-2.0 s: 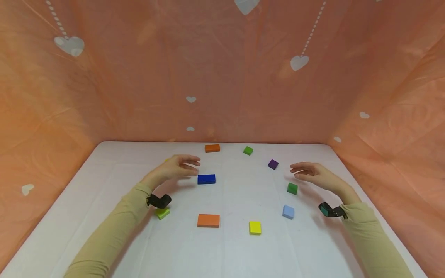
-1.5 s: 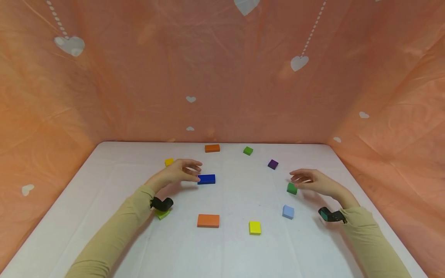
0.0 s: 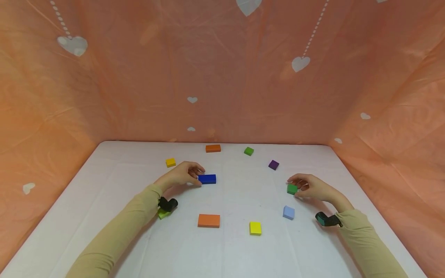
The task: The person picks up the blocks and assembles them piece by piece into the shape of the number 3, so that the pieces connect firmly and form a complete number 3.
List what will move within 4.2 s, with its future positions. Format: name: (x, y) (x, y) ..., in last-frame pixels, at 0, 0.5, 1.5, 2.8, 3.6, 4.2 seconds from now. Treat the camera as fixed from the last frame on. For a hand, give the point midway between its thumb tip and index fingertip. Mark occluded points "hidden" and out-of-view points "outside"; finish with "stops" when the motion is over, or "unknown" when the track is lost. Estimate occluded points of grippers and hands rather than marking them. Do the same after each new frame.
dark blue rectangular block: (207, 179) (207, 179) (209, 176) (218, 175) stops
dark green square block: (293, 189) (292, 189) (262, 170) (232, 175) stops
left hand: (200, 178) (200, 180) (203, 177) (211, 175) stops
right hand: (289, 190) (288, 190) (259, 171) (229, 175) stops

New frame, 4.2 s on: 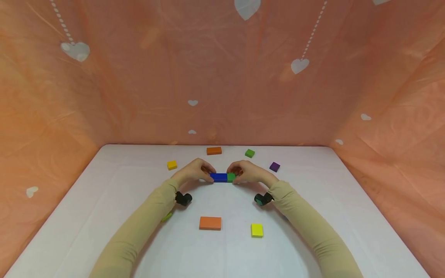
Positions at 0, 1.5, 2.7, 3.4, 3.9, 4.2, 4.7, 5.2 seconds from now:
right hand: (227, 178) (229, 173) (257, 156) (274, 157) (276, 161) (274, 164) (274, 165) (271, 167)

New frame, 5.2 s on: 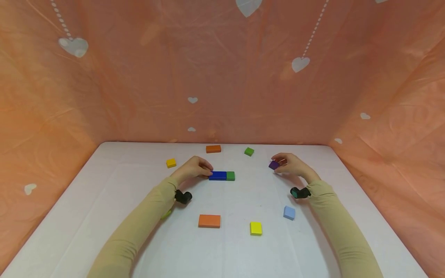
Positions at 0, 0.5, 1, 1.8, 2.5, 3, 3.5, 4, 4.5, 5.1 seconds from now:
purple square block: (274, 164) (274, 165) (273, 165) (261, 162) (246, 161) (237, 164) (236, 167) stops
right hand: (271, 165) (271, 165) (269, 165) (258, 163) (244, 161) (234, 164) (233, 167) stops

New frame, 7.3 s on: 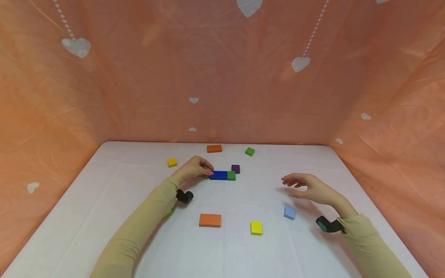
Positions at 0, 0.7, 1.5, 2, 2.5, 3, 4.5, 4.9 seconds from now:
light blue square block: (290, 212) (290, 212) (290, 212) (290, 213) (289, 211) (285, 204) (248, 185) (243, 186)
right hand: (283, 188) (287, 201) (286, 212) (286, 214) (286, 213) (282, 205) (246, 185) (240, 185)

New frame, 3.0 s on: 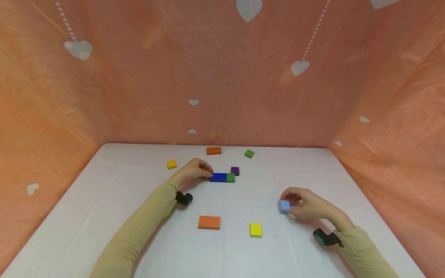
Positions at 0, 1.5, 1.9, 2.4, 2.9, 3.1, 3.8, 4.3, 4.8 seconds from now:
light blue square block: (284, 206) (248, 187) (243, 188) (238, 186) stops
right hand: (282, 207) (246, 187) (240, 187) (235, 187) stops

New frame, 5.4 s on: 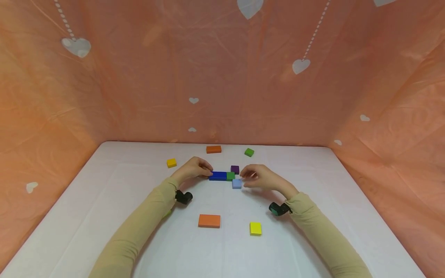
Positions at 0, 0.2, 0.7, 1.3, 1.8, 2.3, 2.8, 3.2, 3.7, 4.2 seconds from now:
yellow square block: (256, 229) (256, 229) (256, 229) (256, 229) (256, 229) (256, 229) (257, 227) (254, 222) (250, 210) (244, 201)
right hand: (240, 181) (243, 184) (251, 198) (253, 218) (254, 226) (251, 230) (250, 229) (248, 225) (244, 212) (238, 202)

